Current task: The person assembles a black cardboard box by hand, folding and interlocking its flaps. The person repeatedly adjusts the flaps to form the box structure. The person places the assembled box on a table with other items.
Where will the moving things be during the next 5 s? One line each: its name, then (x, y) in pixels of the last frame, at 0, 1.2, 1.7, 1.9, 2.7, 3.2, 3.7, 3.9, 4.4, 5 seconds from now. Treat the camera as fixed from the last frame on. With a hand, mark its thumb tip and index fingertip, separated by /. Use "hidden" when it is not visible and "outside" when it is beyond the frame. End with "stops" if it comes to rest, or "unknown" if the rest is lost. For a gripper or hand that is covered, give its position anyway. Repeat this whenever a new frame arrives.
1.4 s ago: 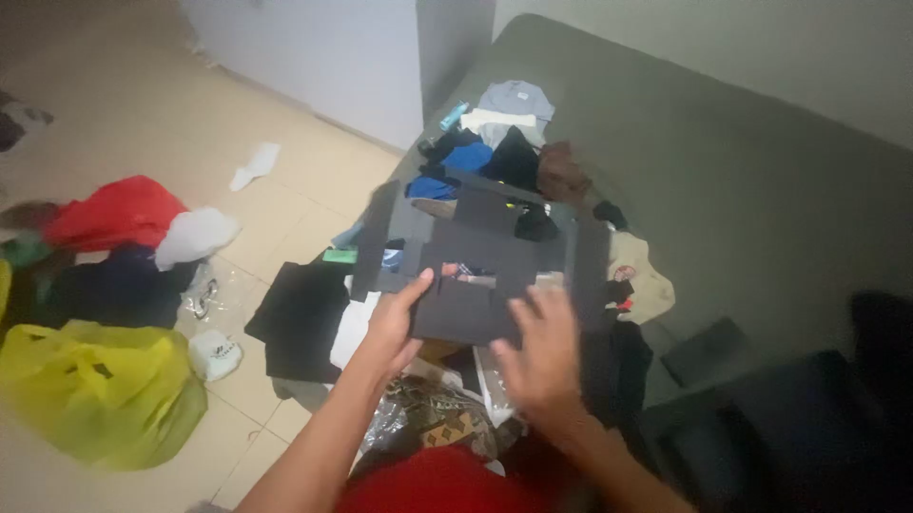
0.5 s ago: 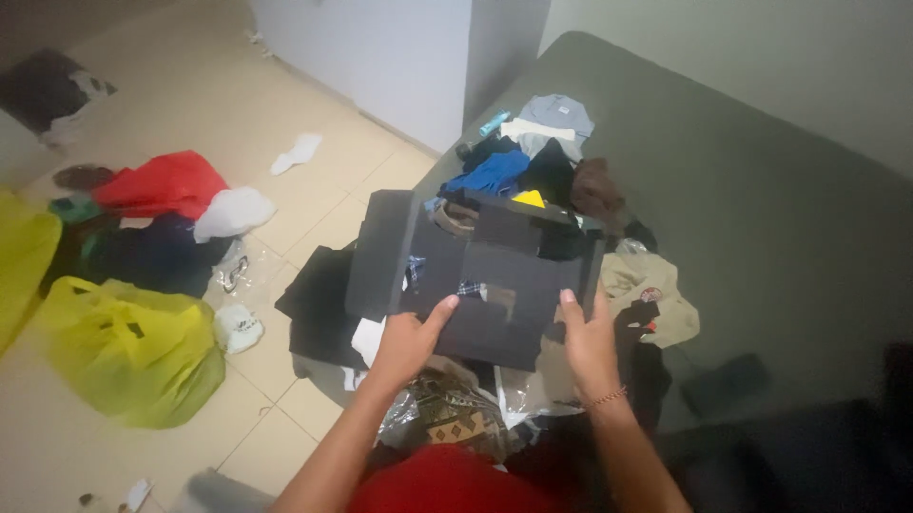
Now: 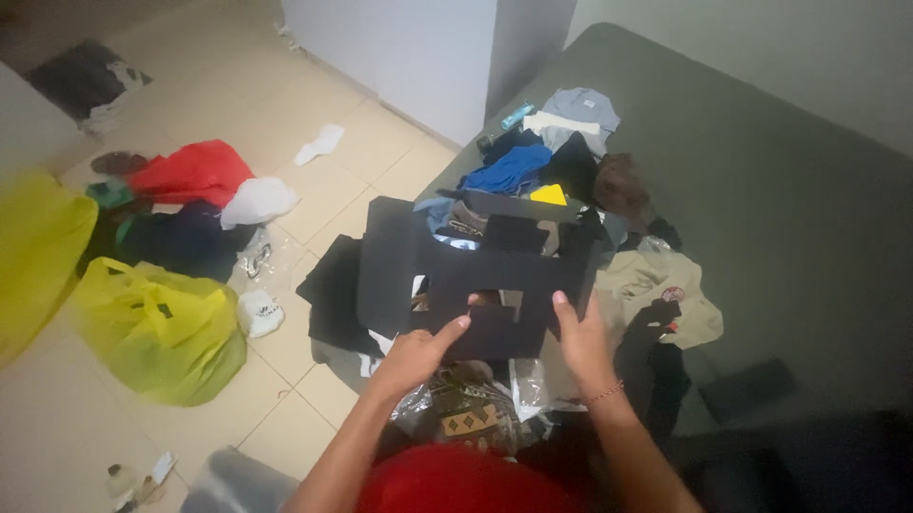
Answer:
black die-cut cardboard insert with window: (478, 278) (498, 280) (537, 306) (537, 306) (514, 303) (513, 309) (504, 308) (507, 312) (527, 328) (504, 358)
left hand: (463, 322)/(443, 368) (406, 306)/(412, 311) (436, 274)/(438, 271) (451, 282)/(467, 291) (460, 298)/(464, 296) (455, 300)/(460, 303) (444, 296)/(452, 298) (447, 298)/(451, 304) (523, 322)/(499, 285) (513, 312)/(516, 322)
right hand: (558, 295)/(570, 285) (567, 306)/(562, 293) (595, 304)/(577, 287) (604, 306)/(578, 292) (624, 296)/(594, 289) (606, 294)/(586, 295) (596, 292)/(583, 290) (601, 284)/(580, 278) (575, 285)/(535, 290) (533, 295)/(512, 276)

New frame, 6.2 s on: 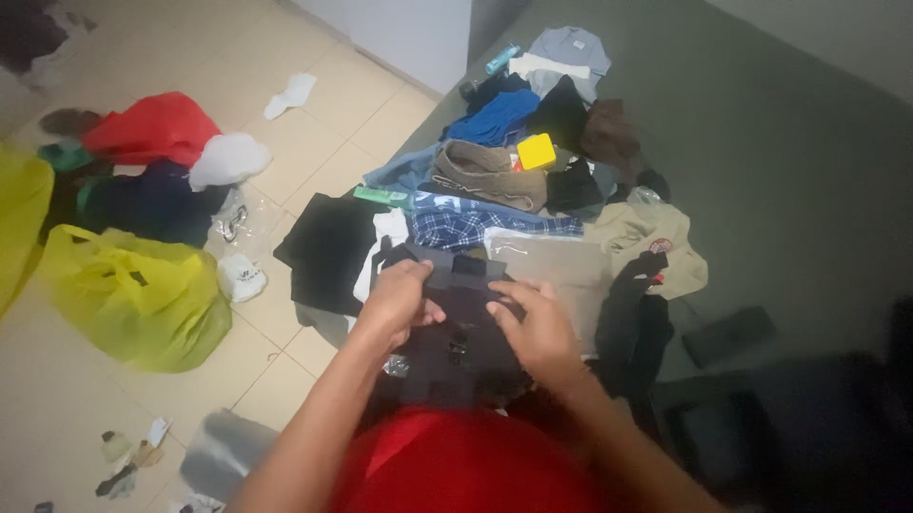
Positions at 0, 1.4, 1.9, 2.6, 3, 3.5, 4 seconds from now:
black die-cut cardboard insert with window: (456, 325) (458, 299) (469, 304) (519, 333) (512, 330) (507, 331) (494, 333)
left hand: (427, 259)/(434, 277) (439, 279)/(420, 322) (440, 285)/(452, 305) (482, 305)/(460, 327) (466, 286)/(459, 306) (453, 278)/(444, 290) (454, 285)/(452, 297)
right hand: (493, 308)/(496, 282) (504, 280)/(498, 247) (491, 322)/(482, 292) (610, 308)/(627, 304) (590, 343)/(600, 343) (590, 329)/(560, 333) (556, 337)/(536, 339)

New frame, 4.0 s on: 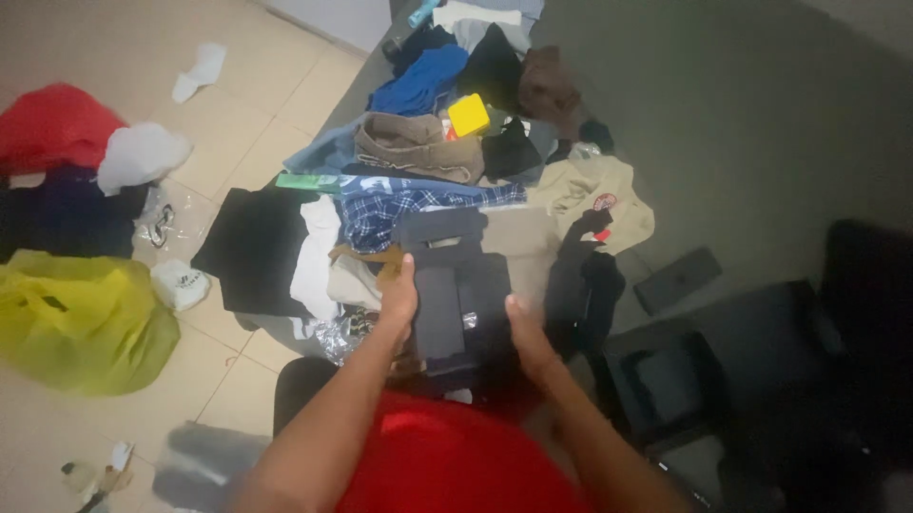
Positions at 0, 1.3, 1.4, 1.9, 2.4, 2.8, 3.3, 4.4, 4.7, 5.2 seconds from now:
black die-cut cardboard insert with window: (454, 299) (450, 299) (451, 299) (453, 297) (457, 289) (443, 275) (440, 276) (425, 312) (420, 313) (426, 319)
left hand: (405, 256)/(408, 267) (400, 250)/(401, 258) (398, 249)/(399, 255) (404, 250)/(411, 267) (413, 268)/(404, 271) (449, 285)/(371, 274) (420, 290)/(375, 260) (366, 295)/(367, 280) stops
right hand: (515, 295)/(498, 299) (499, 285)/(486, 287) (502, 286)/(488, 291) (501, 283)/(480, 286) (506, 239)/(504, 242) (463, 208)/(478, 188) (455, 210)/(453, 196) (483, 318)/(462, 311) (445, 285)/(446, 261) (442, 274)/(432, 255)

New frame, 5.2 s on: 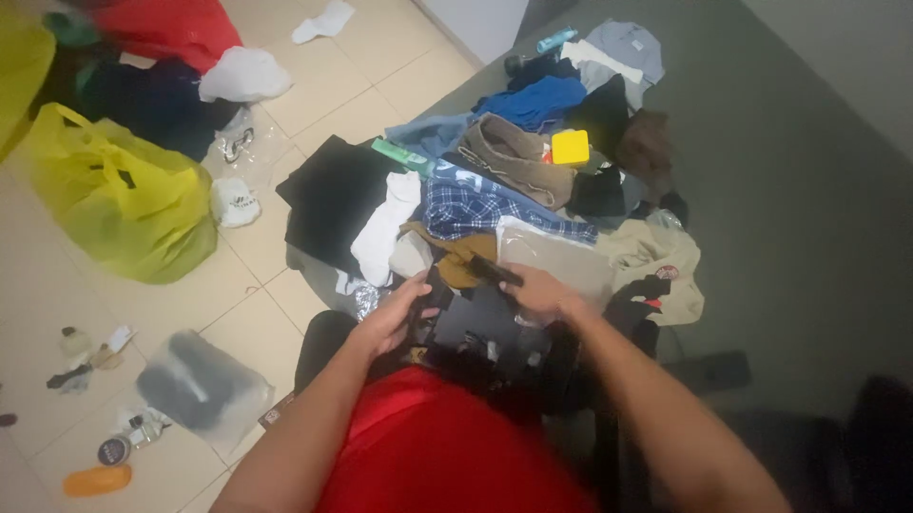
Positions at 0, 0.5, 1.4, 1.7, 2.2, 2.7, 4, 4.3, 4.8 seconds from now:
black die-cut cardboard insert with window: (471, 325) (468, 325) (461, 323) (461, 323) (468, 317) (472, 302) (477, 294) (472, 298) (527, 279)
left hand: (429, 287)/(428, 273) (430, 287)/(431, 277) (425, 277)/(430, 267) (436, 284)/(434, 268) (464, 324)/(456, 268) (461, 314)/(459, 254) (437, 306)/(421, 237) (421, 287)/(398, 228) (405, 240)/(393, 228)
right hand: (500, 287)/(493, 266) (502, 302)/(507, 289) (486, 343)/(491, 280) (490, 343)/(500, 275) (491, 333)/(504, 276) (492, 310)/(508, 256) (500, 293)/(501, 252) (504, 297)/(499, 254) (598, 256)/(589, 252)

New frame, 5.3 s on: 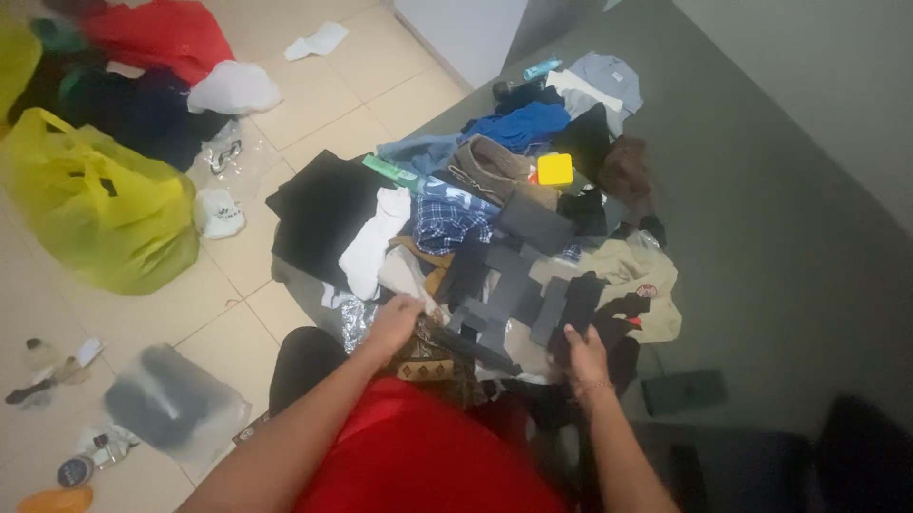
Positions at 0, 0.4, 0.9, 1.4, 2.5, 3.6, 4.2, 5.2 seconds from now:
black die-cut cardboard insert with window: (516, 292) (500, 291) (448, 250) (474, 246) (565, 246) (538, 244) stops
black cardboard insert with folding flaps: hidden hidden hidden hidden hidden (658, 452) (583, 355) (614, 402)
left hand: (419, 299)/(418, 305) (423, 291)/(416, 290) (367, 232)/(387, 254) (403, 229)/(425, 248) (494, 400)/(497, 400) (602, 432)/(591, 418) (531, 376)/(536, 372) (558, 369)/(516, 339)
right hand: (568, 327)/(568, 322) (554, 338)/(567, 337) (527, 367)/(518, 363) (534, 372)/(534, 358) (579, 356)/(581, 353) (729, 476)/(706, 441) (715, 418)/(678, 386) (688, 440)/(653, 405)

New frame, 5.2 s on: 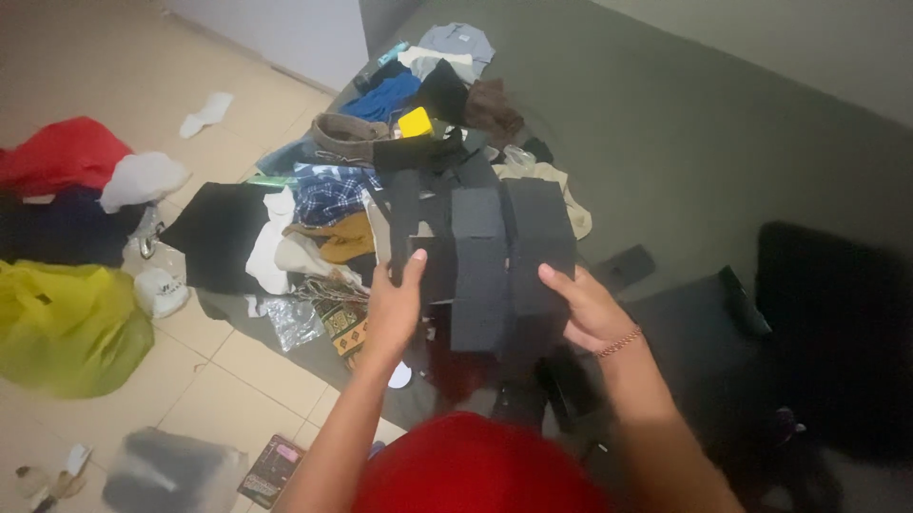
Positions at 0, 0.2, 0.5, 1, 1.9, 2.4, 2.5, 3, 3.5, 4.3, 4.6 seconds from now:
black cardboard insert with folding flaps: (485, 268) (492, 271) (487, 284) (487, 283) (429, 326) (436, 358) (456, 362) (484, 373) (474, 374) (467, 328) (455, 336)
open black box with hinged lid: (663, 342) (663, 342) (663, 342) (663, 342) (663, 342) (666, 319) (657, 316) (644, 316) (635, 317) (628, 317) (630, 338)
left hand: (421, 254)/(396, 254) (443, 265)/(401, 255) (433, 271)/(440, 273) (439, 287)/(434, 271) (394, 317)/(383, 302) (418, 348)/(402, 336) (435, 352)/(417, 342) (459, 349)/(449, 361) (438, 357)/(431, 368) (469, 367)/(431, 321) (447, 362)/(407, 327)
right hand: (543, 266)/(520, 258) (539, 270)/(518, 263) (545, 275)/(522, 273) (524, 281)/(506, 274) (483, 318)/(507, 307) (553, 383)/(558, 386) (548, 379)/(552, 381) (524, 372)/(545, 356) (523, 367)/(543, 353) (524, 353)/(527, 355) (532, 390)/(537, 387)

